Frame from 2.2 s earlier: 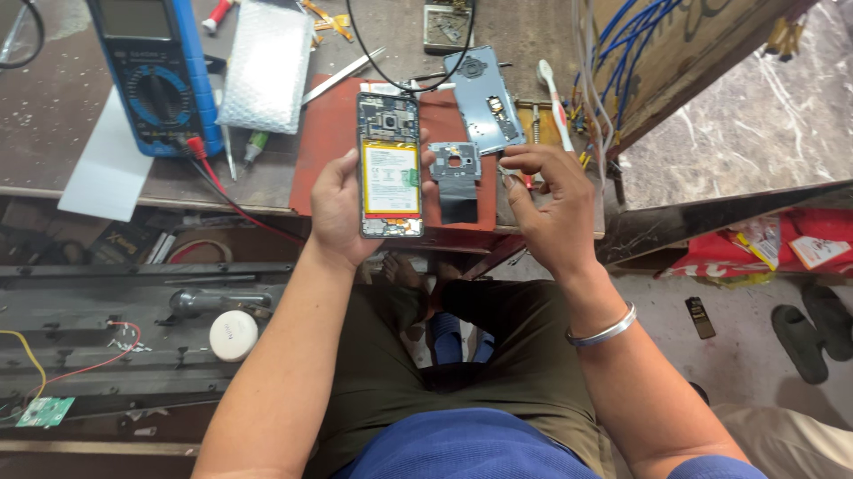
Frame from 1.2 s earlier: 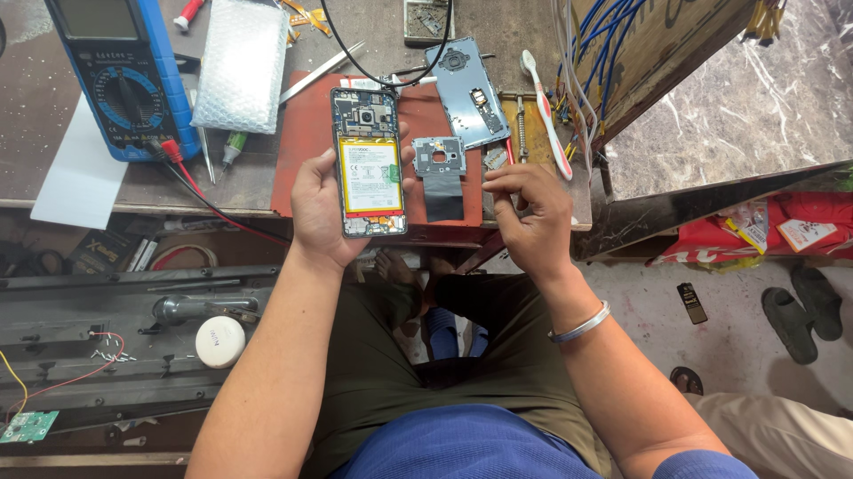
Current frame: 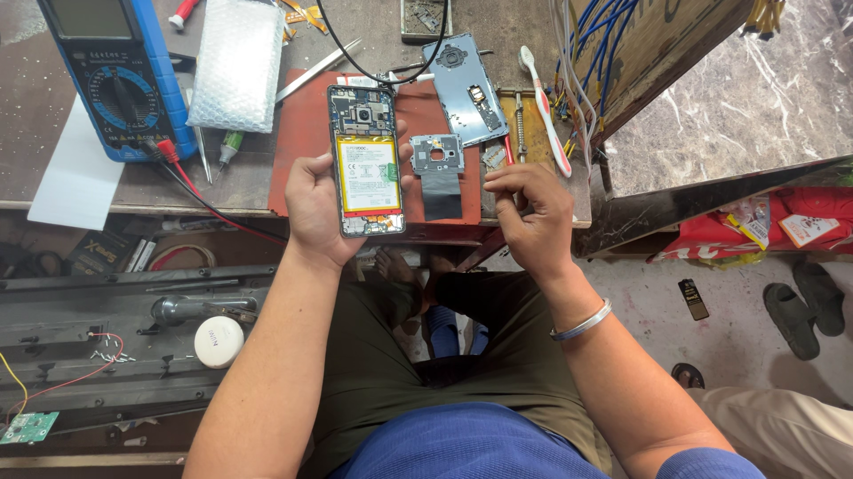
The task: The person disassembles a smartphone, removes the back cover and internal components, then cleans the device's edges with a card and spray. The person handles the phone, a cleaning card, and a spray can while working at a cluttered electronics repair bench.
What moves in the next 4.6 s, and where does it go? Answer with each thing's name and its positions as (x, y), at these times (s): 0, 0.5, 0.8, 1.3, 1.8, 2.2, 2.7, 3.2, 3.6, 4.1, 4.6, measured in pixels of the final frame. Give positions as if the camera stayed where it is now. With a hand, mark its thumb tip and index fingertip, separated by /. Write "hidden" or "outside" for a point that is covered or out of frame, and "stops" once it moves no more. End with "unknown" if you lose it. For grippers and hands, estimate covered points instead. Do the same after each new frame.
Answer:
left hand: (328, 151)/(384, 115) (325, 152)/(384, 114) (326, 152)/(385, 116) (313, 132)/(387, 111) (302, 130)/(378, 107) (298, 137)/(370, 107) stops
right hand: (498, 188)/(493, 187) (499, 182)/(496, 174) (509, 183)/(500, 178) (455, 208)/(454, 197) (420, 215)/(426, 206) (418, 210)/(428, 207) (415, 208)/(423, 206) (414, 215)/(423, 209) (412, 215)/(422, 209) (414, 214)/(424, 210) (421, 204)/(433, 198)

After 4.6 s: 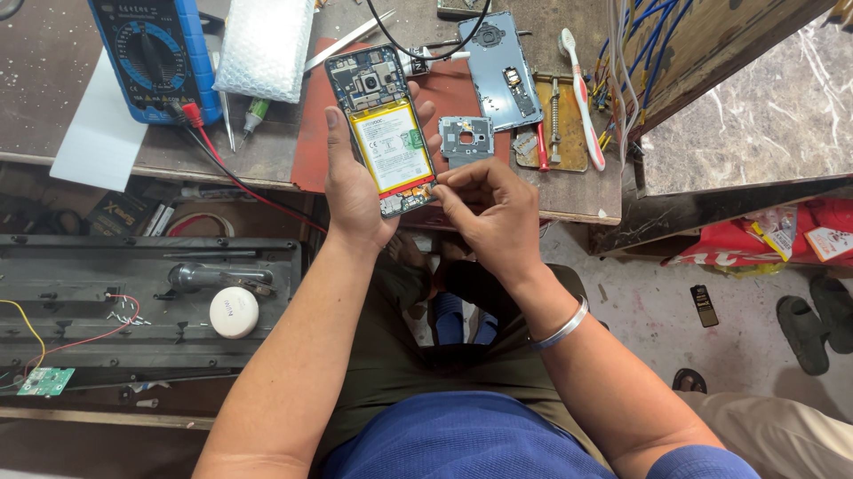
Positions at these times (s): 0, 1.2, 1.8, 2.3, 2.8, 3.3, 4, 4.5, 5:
opened smartphone: (381, 130) (391, 131) (393, 131) (416, 142) (418, 143) (406, 138) (408, 139) (404, 134) (396, 91)
left hand: (324, 111)/(393, 80) (331, 111)/(415, 94) (334, 111)/(419, 96) (370, 123)/(433, 124) (370, 125)/(432, 128) (345, 114)/(424, 106) (368, 119)/(425, 109) (402, 139)/(413, 107) (348, 98)/(371, 50)
right hand: (442, 188)/(455, 183) (456, 192)/(461, 189) (457, 194)/(463, 190) (458, 146)/(457, 134) (446, 129)/(453, 120) (449, 156)/(462, 153) (444, 164)/(455, 162) (432, 170)/(451, 139) (414, 177)/(418, 119)

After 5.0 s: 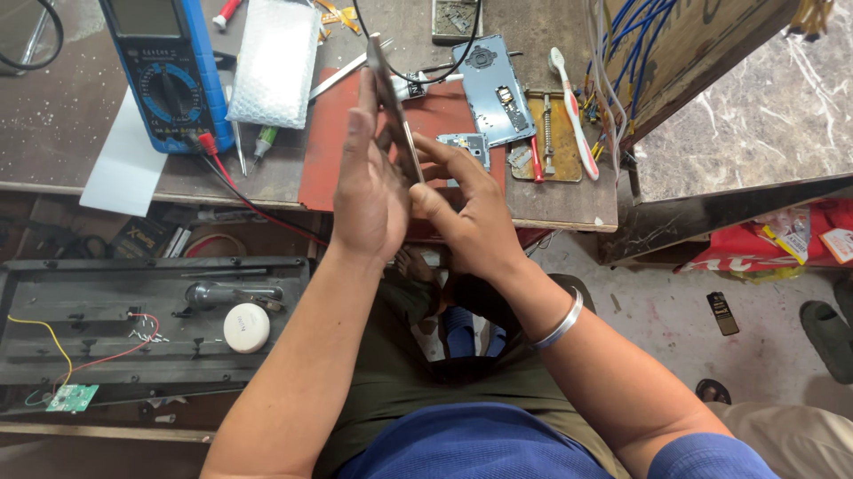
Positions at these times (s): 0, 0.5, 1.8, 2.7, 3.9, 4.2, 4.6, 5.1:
opened smartphone: (396, 113) (411, 126) (438, 113) (439, 110) (426, 126) (425, 131) (421, 135) (420, 136)
left hand: (350, 122)/(372, 76) (363, 116)/(363, 80) (425, 191)/(420, 131) (424, 182)/(421, 131) (420, 142)/(370, 54) (404, 110)/(380, 54) (378, 85)/(369, 60) (368, 74)/(362, 70)
right hand: (416, 193)/(418, 138) (449, 167)/(427, 141) (473, 158)/(456, 119) (441, 170)/(450, 103) (446, 185)/(435, 122) (449, 187)/(434, 124) stops

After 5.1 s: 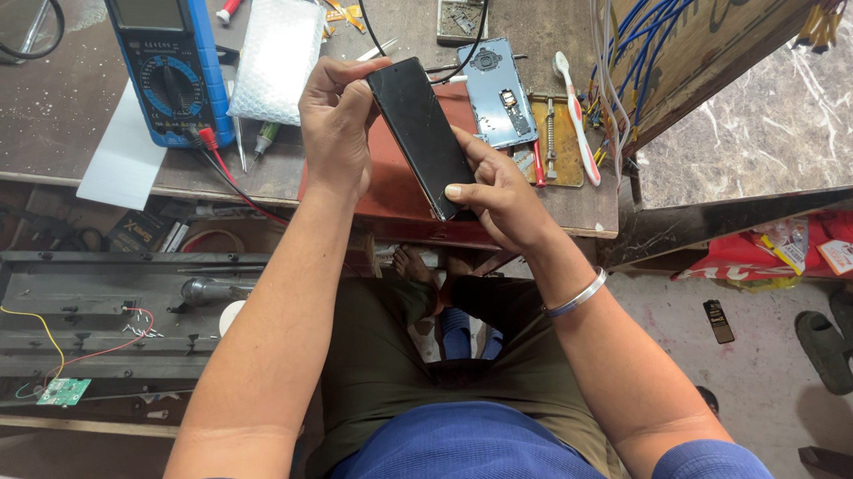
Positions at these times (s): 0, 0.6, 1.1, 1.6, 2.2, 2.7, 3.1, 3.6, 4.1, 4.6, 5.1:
opened smartphone: (421, 137) (429, 132) (414, 136) (386, 141) (386, 139) (391, 132) (392, 139) (397, 140) (397, 137) (385, 136) (358, 131)
left hand: (371, 72)/(365, 68) (424, 146)/(372, 59) (417, 173)/(403, 96) (390, 160)/(405, 113) (407, 151)/(395, 116) (420, 139)/(416, 114) (409, 144)/(411, 117) (400, 147)/(413, 114) (401, 135)/(399, 110) (389, 140)/(401, 110) (357, 156)/(370, 103)
right hand: (448, 192)/(431, 129) (456, 186)/(438, 125) (448, 183)/(450, 130) (435, 175)/(433, 143) (440, 177)/(441, 150) (446, 174)/(447, 156) (452, 171)/(454, 148) (511, 202)/(510, 188) (520, 196)/(520, 186) (509, 197)/(507, 188) (654, 225)/(627, 230)

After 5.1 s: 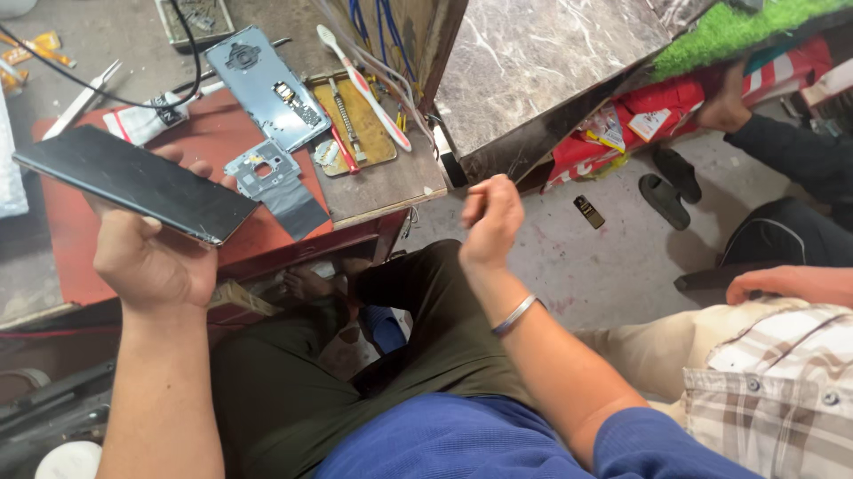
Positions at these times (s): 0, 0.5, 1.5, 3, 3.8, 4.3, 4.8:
opened smartphone: (137, 185) (173, 183) (181, 167) (183, 156) (194, 164) (185, 167) (184, 169)
left hand: (149, 214)/(138, 148) (176, 193)/(183, 150) (232, 191)/(155, 134) (238, 185)/(141, 130) (223, 188)/(132, 135) (211, 190)/(127, 134) (214, 192)/(123, 135)
right hand: (491, 163)/(473, 176) (446, 196)/(456, 195) (256, 217)/(235, 171) (265, 188)/(241, 150) (372, 168)/(385, 137) (629, 217)/(569, 168) (649, 194)/(605, 185)

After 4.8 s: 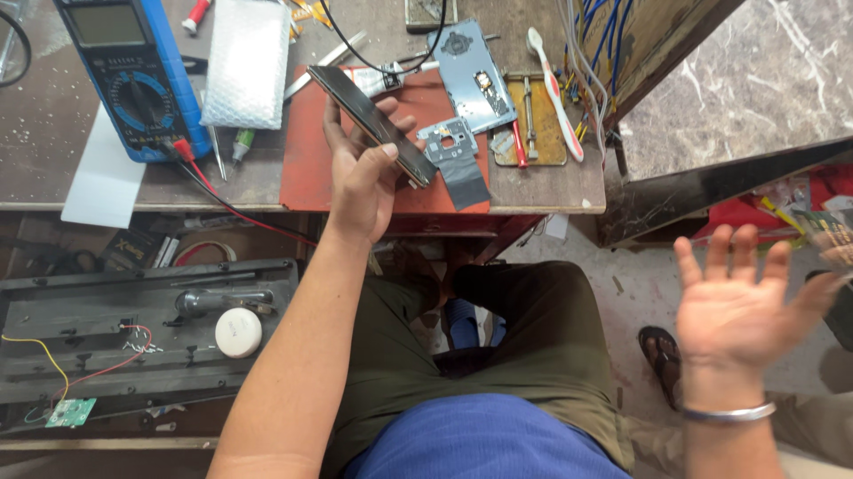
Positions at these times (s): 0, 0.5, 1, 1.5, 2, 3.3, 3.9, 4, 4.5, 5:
thin black card: (826, 239) (813, 268) (472, 232) (423, 278) (421, 267) (405, 264) (418, 243) (411, 238) (399, 236) (405, 210)
left hand: (390, 151)/(338, 89) (392, 151)/(338, 88) (405, 153)/(336, 87) (403, 171)/(357, 105) (400, 174)/(366, 106) (402, 174)/(336, 93) (382, 152)/(331, 92) (385, 154)/(332, 93) (391, 152)/(337, 92) (343, 134)/(339, 94)
right hand: (838, 284)/(777, 258) (829, 265)/(789, 255) (459, 204)/(460, 179) (447, 220)/(445, 208) (444, 221)/(442, 206) (430, 211)/(430, 203) (427, 197)/(433, 187) (430, 196)/(431, 184) (413, 190)/(419, 178) (416, 182)/(417, 171)

